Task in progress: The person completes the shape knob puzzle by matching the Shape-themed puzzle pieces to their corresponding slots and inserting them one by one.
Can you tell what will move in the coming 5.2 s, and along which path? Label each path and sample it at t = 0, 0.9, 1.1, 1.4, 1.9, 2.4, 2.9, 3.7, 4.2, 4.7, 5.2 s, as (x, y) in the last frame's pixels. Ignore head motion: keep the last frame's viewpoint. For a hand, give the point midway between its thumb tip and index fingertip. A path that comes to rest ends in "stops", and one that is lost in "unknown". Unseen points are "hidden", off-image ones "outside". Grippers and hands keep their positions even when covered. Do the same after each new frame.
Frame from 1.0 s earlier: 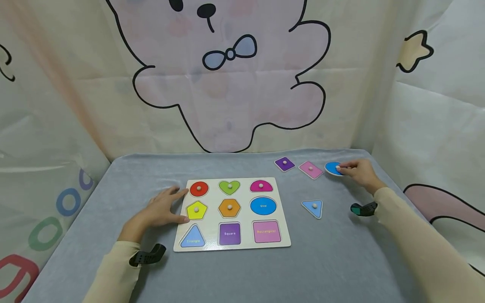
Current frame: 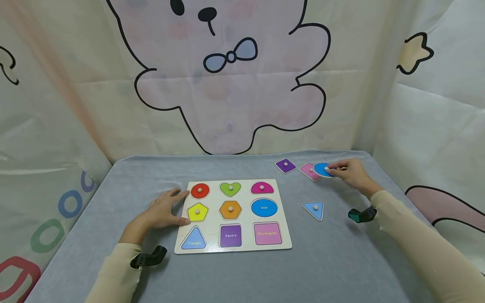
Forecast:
blue oval puzzle piece: (324, 170) (313, 176) (312, 177) (308, 181) (299, 188) (289, 195) (279, 201) (267, 204) (264, 205) stops
right hand: (331, 170) (320, 176) (318, 178) (314, 182) (306, 188) (295, 196) (284, 202) (272, 204) (269, 206) stops

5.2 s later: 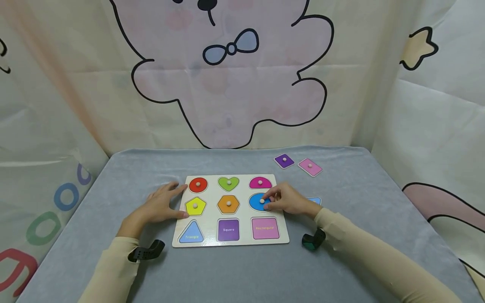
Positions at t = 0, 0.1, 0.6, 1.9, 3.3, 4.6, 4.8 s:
light blue triangle puzzle piece: (315, 202) (315, 202) (315, 202) (315, 202) (310, 206) (296, 195) (292, 194)
right hand: (266, 205) (266, 205) (274, 192) (309, 198) (316, 205) (301, 197) (297, 198)

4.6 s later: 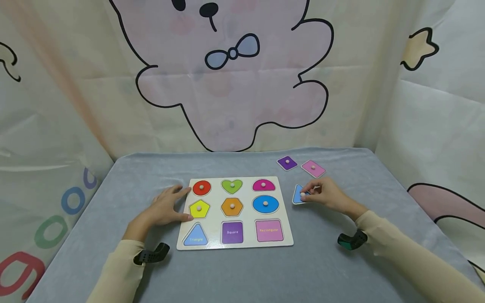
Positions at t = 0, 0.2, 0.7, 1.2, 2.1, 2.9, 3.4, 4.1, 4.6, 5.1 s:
light blue triangle puzzle piece: (300, 196) (296, 196) (285, 199) (271, 203) (250, 208) (233, 213) (220, 222) (206, 230) (199, 234) (196, 235)
right hand: (305, 198) (301, 199) (290, 202) (276, 207) (255, 210) (235, 217) (222, 224) (207, 233) (200, 236) (197, 238)

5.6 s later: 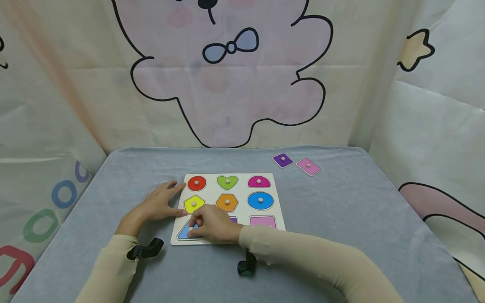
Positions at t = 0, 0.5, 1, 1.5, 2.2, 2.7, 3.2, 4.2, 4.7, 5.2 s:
right hand: (190, 234) (190, 236) (189, 235) (198, 222) (228, 191) (251, 174) (267, 166) (287, 159) stops

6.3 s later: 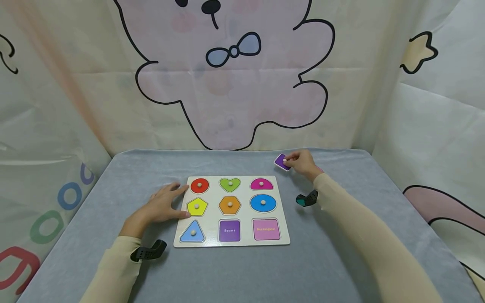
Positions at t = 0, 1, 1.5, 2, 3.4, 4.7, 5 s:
purple square puzzle piece: (283, 162) (279, 167) (274, 171) (267, 179) (238, 218) (229, 228) (229, 228)
right hand: (289, 161) (283, 166) (277, 171) (271, 180) (240, 219) (229, 230) (229, 229)

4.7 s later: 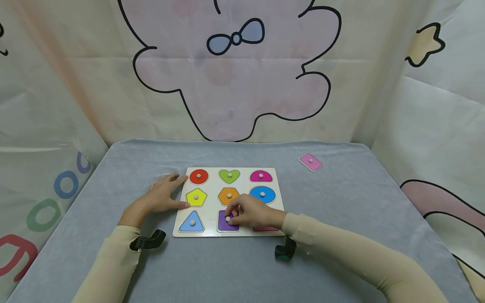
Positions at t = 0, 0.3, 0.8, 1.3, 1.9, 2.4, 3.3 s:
right hand: (229, 222) (228, 222) (234, 211) (248, 194) (264, 178) (284, 169) (312, 157)

